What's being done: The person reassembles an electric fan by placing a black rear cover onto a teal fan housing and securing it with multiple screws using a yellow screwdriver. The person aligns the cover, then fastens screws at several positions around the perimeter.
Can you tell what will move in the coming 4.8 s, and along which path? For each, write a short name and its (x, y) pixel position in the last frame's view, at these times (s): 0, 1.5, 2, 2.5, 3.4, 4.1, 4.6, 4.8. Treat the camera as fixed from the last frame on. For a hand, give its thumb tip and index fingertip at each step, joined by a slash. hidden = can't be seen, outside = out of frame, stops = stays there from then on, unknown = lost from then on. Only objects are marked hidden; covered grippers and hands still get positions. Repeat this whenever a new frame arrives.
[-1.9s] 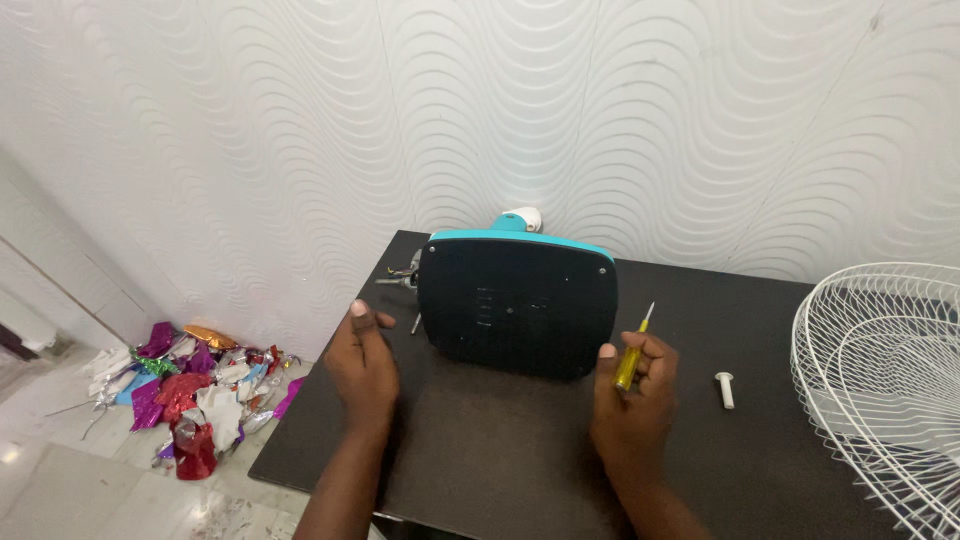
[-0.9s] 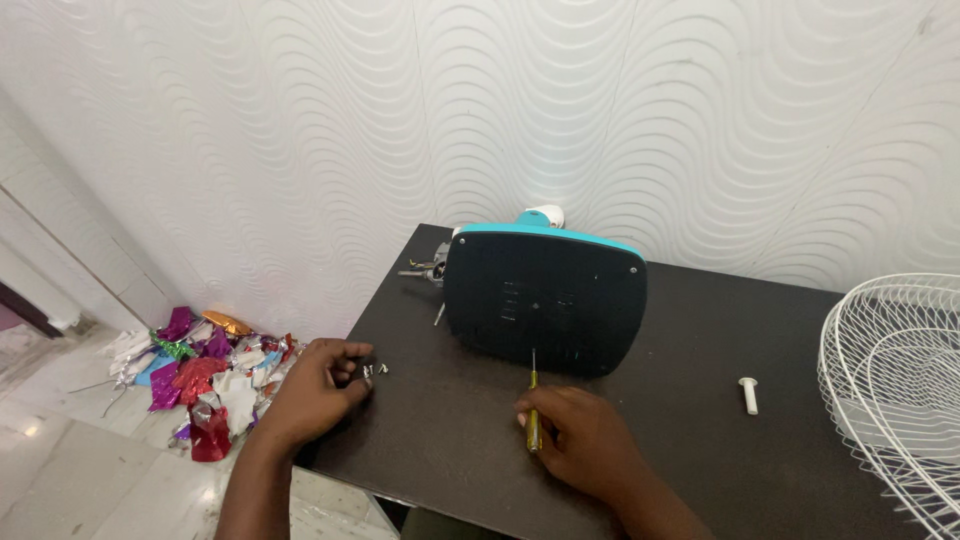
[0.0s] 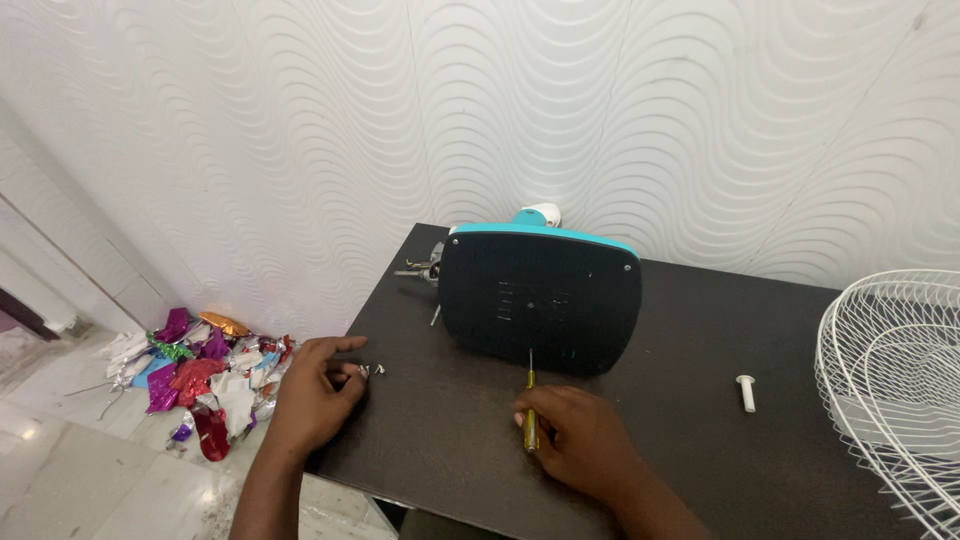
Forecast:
teal fan body with black cover: (538, 297) (538, 297) (542, 297) (545, 295) (555, 295) (574, 292) (582, 288) (585, 285)
yellow screwdriver: (531, 409) (553, 398) (604, 384) (622, 380) (634, 370) (654, 353) (683, 331) (687, 328)
small silver screw: hidden (532, 374) (591, 370) (609, 368) hidden hidden hidden hidden
left hand: (359, 377)/(361, 342) (520, 367)/(518, 352) (481, 326)/(457, 329) (480, 325)/(442, 329) (496, 332)/(445, 303) (520, 354)/(483, 320) (531, 364)/(499, 329) (535, 362)/(501, 330)
right hand: (516, 416)/(518, 411) (546, 396)/(546, 377) (592, 381)/(598, 380) (613, 384)/(624, 381) (628, 381)/(636, 370) (644, 350)/(657, 351) (658, 325)/(652, 347) (664, 322)/(658, 344)

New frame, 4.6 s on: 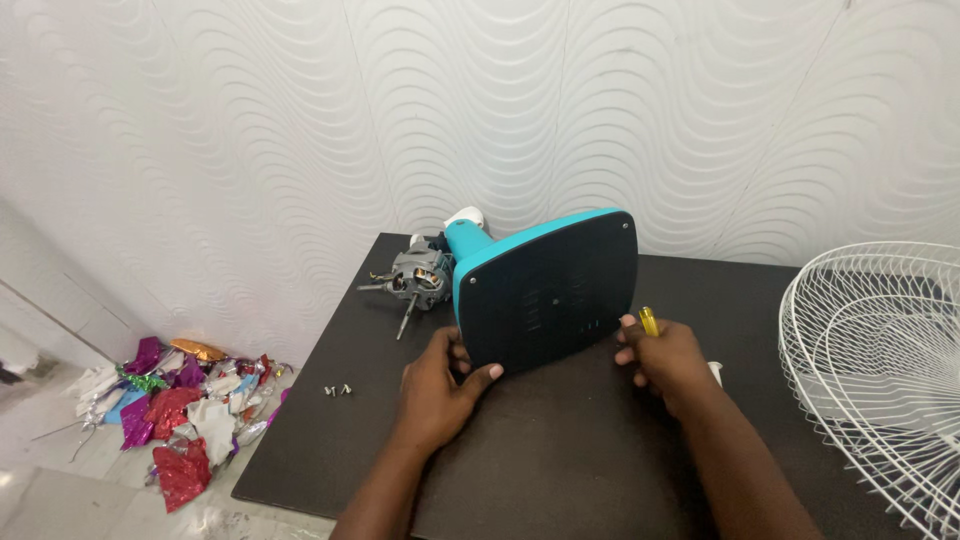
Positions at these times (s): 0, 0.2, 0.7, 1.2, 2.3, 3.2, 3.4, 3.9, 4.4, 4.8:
yellow screwdriver: (648, 322) (652, 320) (638, 319) (634, 322) (624, 320) (624, 319) (635, 315) (694, 325) (693, 361) (663, 343)
left hand: (498, 370)/(465, 338) (502, 368)/(467, 338) (504, 356)/(485, 322) (506, 357)/(489, 333) (506, 358)/(489, 334) (504, 356)/(491, 331) (504, 354)/(485, 324) (504, 352)/(483, 323) (508, 353)/(480, 316) (507, 352)/(480, 324)
right hand: (623, 319)/(620, 341) (629, 315)/(626, 338) (625, 326)/(634, 318) (621, 320)/(634, 318) (619, 320)/(632, 321) (615, 324)/(630, 329) (621, 308)/(635, 330) (668, 306)/(667, 313) (654, 355)/(660, 361) (666, 362)/(669, 342)

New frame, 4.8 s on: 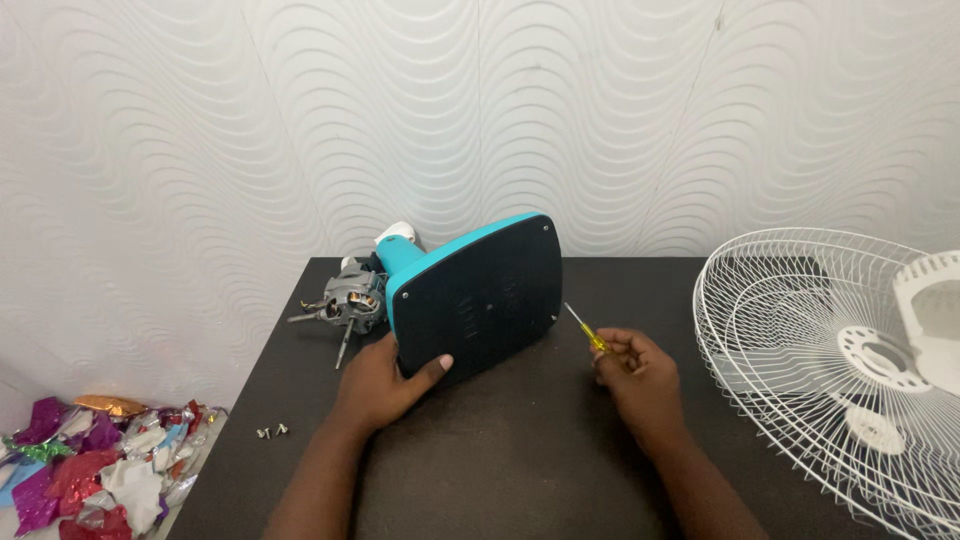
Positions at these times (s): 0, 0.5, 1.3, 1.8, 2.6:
right hand: (597, 355)/(599, 337) (591, 353)/(598, 340) (591, 355)/(599, 340) (587, 350)/(593, 352) (577, 354)/(594, 348)

